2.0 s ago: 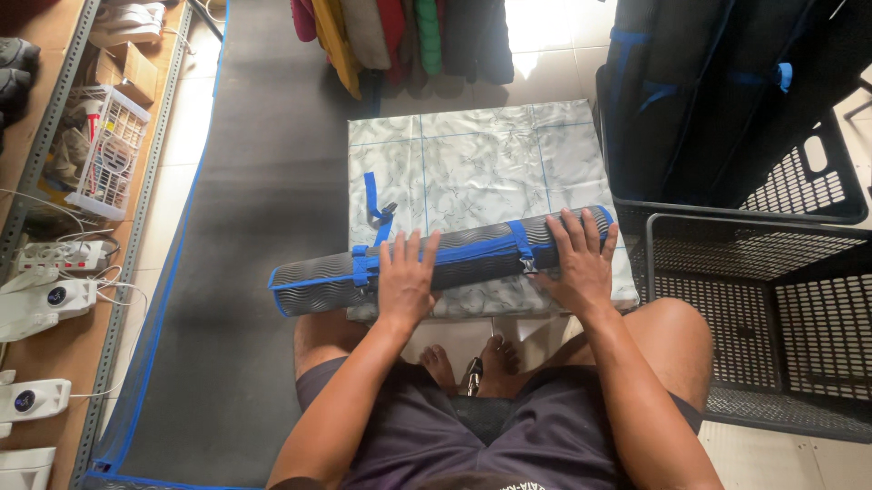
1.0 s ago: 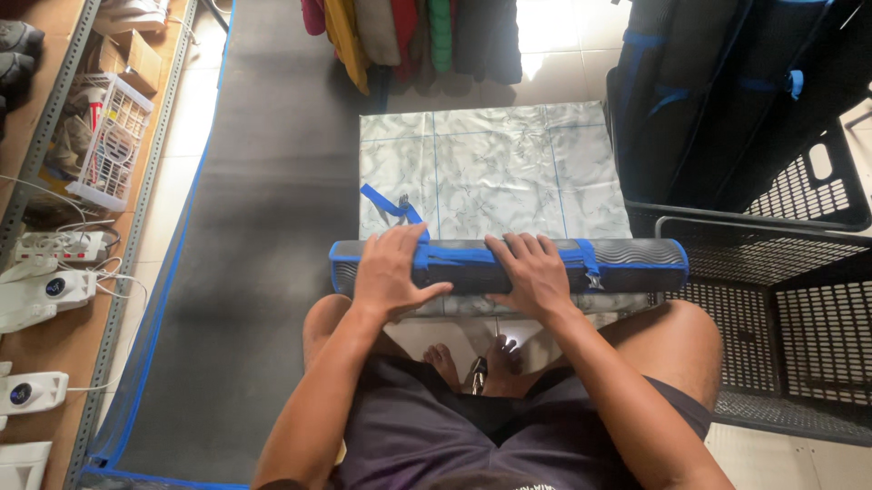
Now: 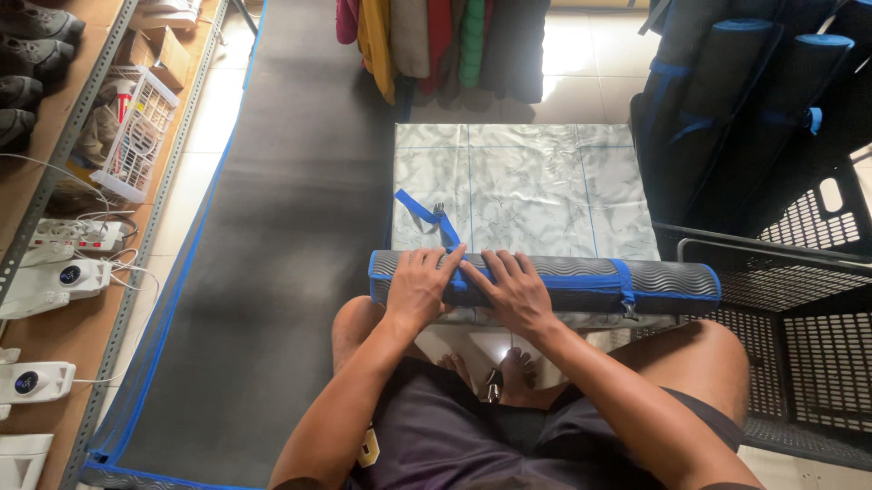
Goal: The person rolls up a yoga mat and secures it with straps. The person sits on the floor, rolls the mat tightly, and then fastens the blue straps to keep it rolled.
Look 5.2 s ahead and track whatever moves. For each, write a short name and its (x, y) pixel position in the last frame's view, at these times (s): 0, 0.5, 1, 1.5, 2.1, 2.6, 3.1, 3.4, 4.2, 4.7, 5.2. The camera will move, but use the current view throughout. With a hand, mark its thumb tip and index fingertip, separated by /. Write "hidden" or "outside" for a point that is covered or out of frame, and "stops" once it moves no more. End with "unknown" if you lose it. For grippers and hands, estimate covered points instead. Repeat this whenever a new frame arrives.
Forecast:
rolled black yoga mat with blue trim: (545, 282) (542, 280) (547, 298) (549, 317) (544, 295) (529, 278) (527, 257) (529, 256) (531, 259) (539, 269) (539, 269)
blue strap with buckle: (450, 235) (450, 235) (446, 254) (485, 297) (530, 292) (504, 273) (489, 258) (489, 258) (471, 265) (455, 283) (453, 282)
left hand: (447, 304)/(462, 245) (454, 308)/(461, 241) (474, 298)/(458, 261) (456, 301)/(472, 266) (481, 289)/(491, 269) (439, 263)/(456, 253) (446, 283)/(460, 294) (438, 281)/(450, 301) (446, 298)/(444, 292) (445, 304)/(458, 314) (455, 306)/(451, 315)
right hand: (488, 308)/(464, 261) (478, 311)/(461, 259) (496, 337)/(468, 296) (523, 360)/(492, 304) (524, 334)/(515, 269) (497, 317)/(483, 246) (486, 292)/(477, 223) (488, 293)/(478, 221) (480, 292)/(471, 229) (476, 299)/(458, 246) (475, 298)/(452, 254)

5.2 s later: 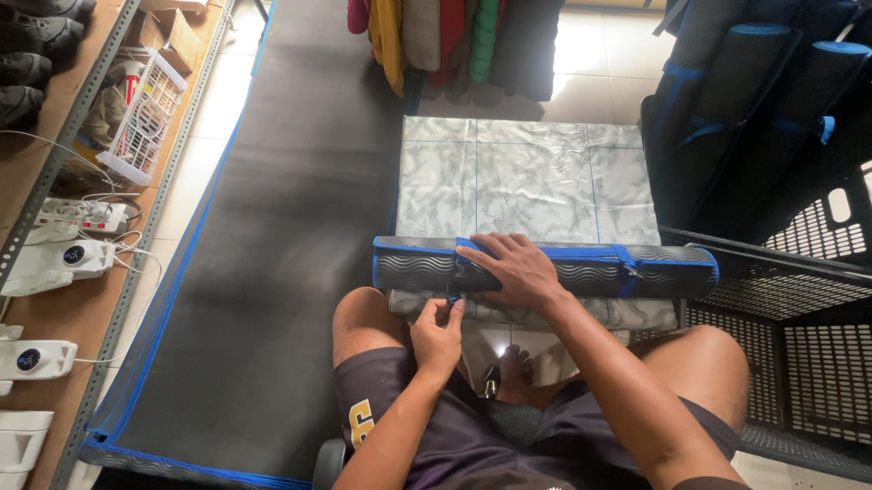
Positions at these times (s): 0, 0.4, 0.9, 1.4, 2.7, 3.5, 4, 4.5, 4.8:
left hand: (460, 302)/(455, 310) (460, 296)/(459, 299) (458, 296)/(462, 298) (459, 295)/(461, 301) (461, 278)/(463, 294) (460, 283)/(463, 299) (465, 296)/(450, 279) (472, 286)/(456, 278) (472, 290)/(454, 279)

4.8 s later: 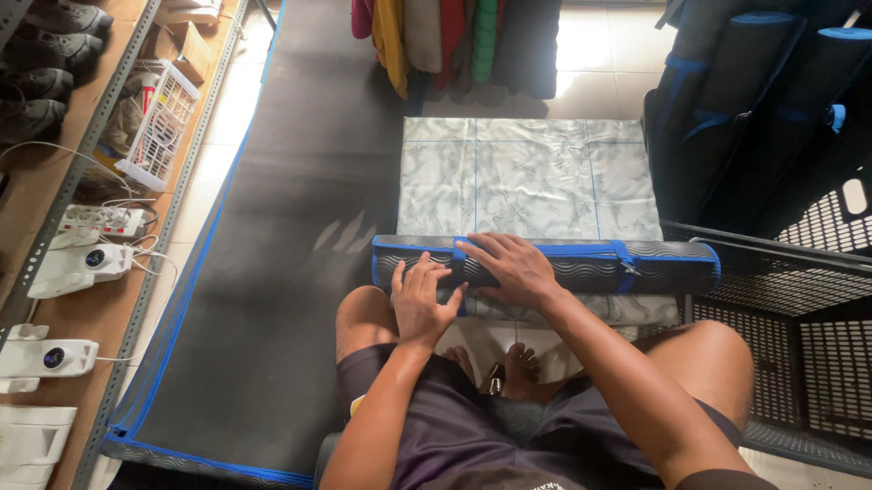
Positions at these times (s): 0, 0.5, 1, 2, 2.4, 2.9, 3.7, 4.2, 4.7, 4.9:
left hand: (467, 285)/(449, 274) (439, 298)/(448, 235) (473, 298)/(448, 308) (456, 288)/(461, 301) (455, 285)/(459, 317) (459, 284)/(467, 319) (458, 283)/(463, 321) (401, 251)/(365, 242) (400, 241)/(373, 236) (399, 241)/(370, 235)
right hand: (479, 292)/(459, 247) (477, 294)/(461, 249) (479, 290)/(459, 253) (478, 288)/(458, 254) (478, 287)/(459, 255) (478, 289)/(458, 256) (478, 289)/(461, 255) (472, 291)/(457, 263) (508, 301)/(501, 259) (626, 250)/(640, 227)

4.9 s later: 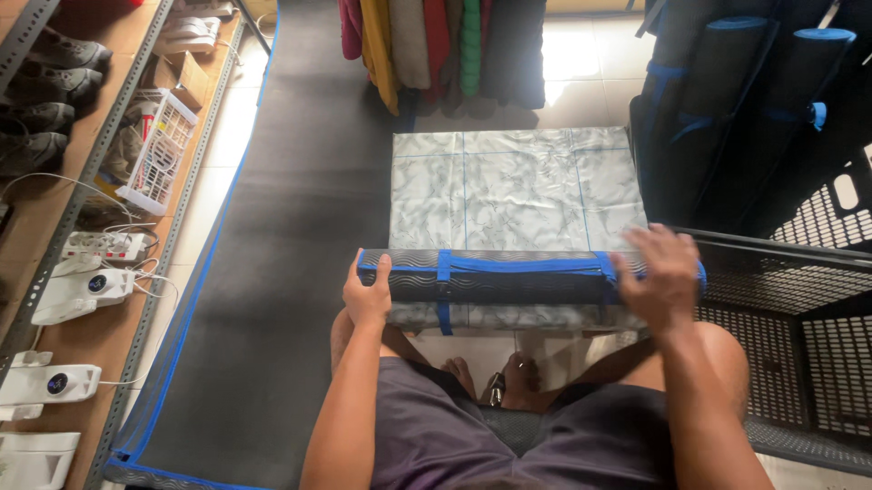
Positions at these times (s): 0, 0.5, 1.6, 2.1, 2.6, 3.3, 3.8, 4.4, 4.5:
left hand: (387, 257)/(360, 252) (388, 267)/(362, 259) (391, 270)/(357, 259) (388, 269)/(357, 259) (392, 272)/(356, 267) (392, 269)/(358, 270) (382, 271)/(357, 263) (377, 272)/(355, 268) (373, 274)/(355, 270)
right hand: (610, 257)/(622, 234) (682, 261)/(695, 255) (675, 258)/(686, 256) (679, 257)/(688, 252) (675, 257)/(687, 254) (672, 256)/(686, 254) (679, 255)/(687, 258) stops

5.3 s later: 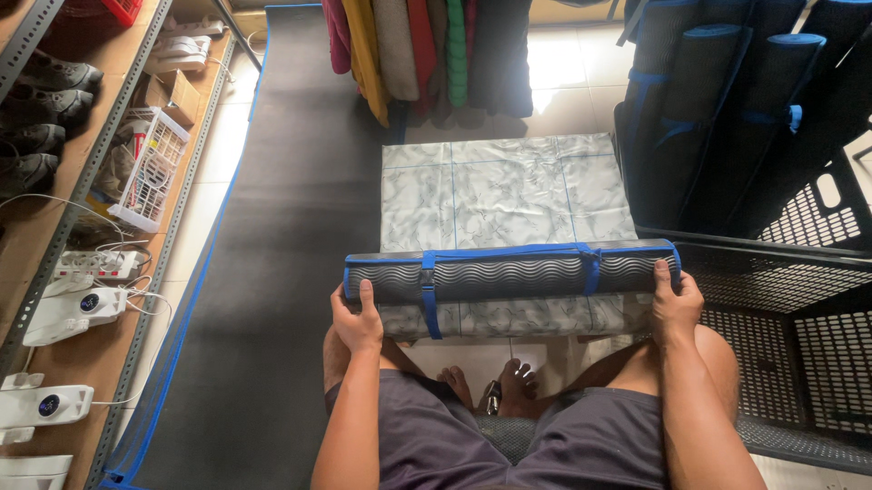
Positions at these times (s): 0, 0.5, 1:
right hand: (661, 262)/(665, 272) (655, 262)/(669, 261) (657, 263)/(677, 257)

